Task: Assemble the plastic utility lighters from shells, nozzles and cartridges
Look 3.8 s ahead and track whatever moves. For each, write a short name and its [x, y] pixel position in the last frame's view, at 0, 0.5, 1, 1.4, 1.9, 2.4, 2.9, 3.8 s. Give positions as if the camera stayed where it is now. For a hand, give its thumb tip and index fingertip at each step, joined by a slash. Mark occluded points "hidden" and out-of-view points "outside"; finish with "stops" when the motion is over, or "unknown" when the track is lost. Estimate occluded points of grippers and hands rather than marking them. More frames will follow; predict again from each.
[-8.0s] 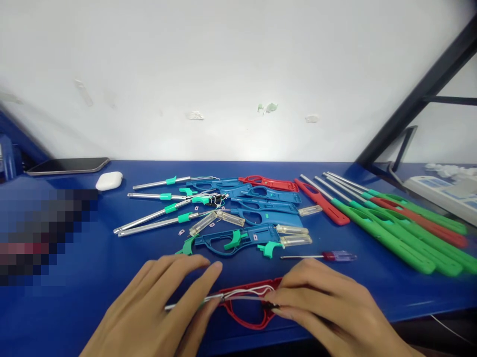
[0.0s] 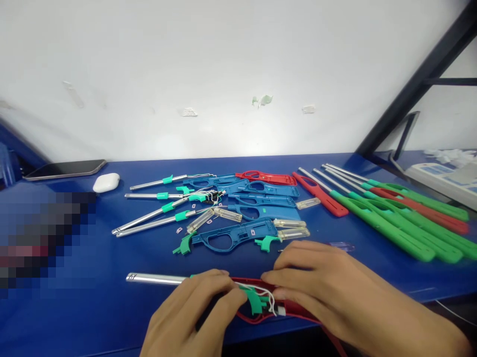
right hand: [273, 296]/[270, 307] [272, 293]/[277, 302] [275, 291]/[277, 295] [288, 305]/[275, 296] [291, 304]/[274, 303] [287, 302]/[276, 303] stops

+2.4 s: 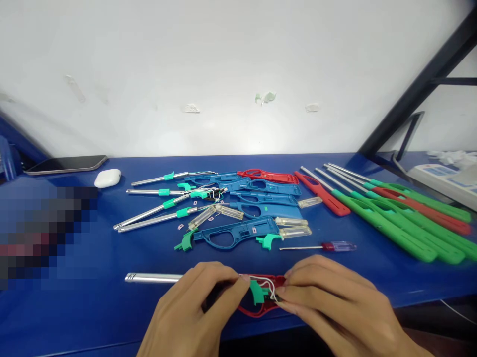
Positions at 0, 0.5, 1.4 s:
left hand: [213, 294]/[249, 284] [224, 293]/[252, 277] [230, 293]/[253, 284]

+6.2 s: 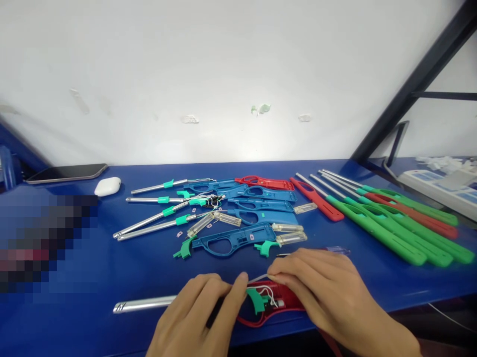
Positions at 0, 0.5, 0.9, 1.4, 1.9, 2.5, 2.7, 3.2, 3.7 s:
red lighter shell half: [272, 298] [270, 300] [270, 299] [270, 300] [267, 304] [267, 306] [268, 307] [270, 303] [270, 303]
left hand: [225, 305]/[243, 275] [227, 296]/[243, 286] [233, 296]/[247, 288] [220, 295]/[247, 287] [217, 290]/[246, 291] [221, 290]/[244, 289] [223, 291]/[244, 291] [230, 289]/[248, 289] [229, 290]/[244, 281]
right hand: [281, 274]/[271, 277] [284, 282]/[270, 283] [283, 272]/[272, 272] [264, 239]/[257, 236] [270, 321]/[267, 307] [259, 330]/[256, 305] [262, 335]/[254, 303] [285, 230]/[275, 228] [283, 228]/[278, 229]

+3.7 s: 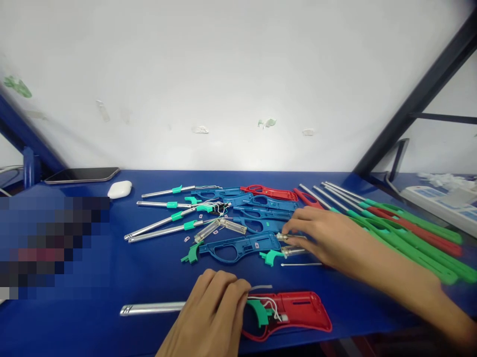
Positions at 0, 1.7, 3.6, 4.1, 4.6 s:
clear gas cartridge: [292, 238] [286, 244] hidden hidden [311, 267]
small metal valve lever: [257, 245] hidden hidden hidden [292, 260]
left hand: [235, 296]/[249, 289] [232, 296]/[245, 278] unknown
right hand: [287, 237]/[283, 239] [253, 258]/[264, 259] unknown

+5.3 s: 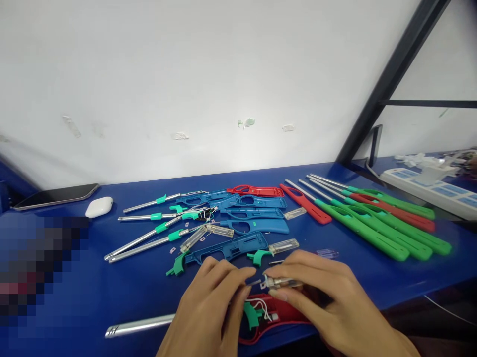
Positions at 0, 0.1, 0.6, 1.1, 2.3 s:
left hand: [240, 286]/[259, 276] [241, 288]/[261, 284] [241, 290]/[260, 290] [242, 290]/[261, 291] [239, 293]/[259, 288]

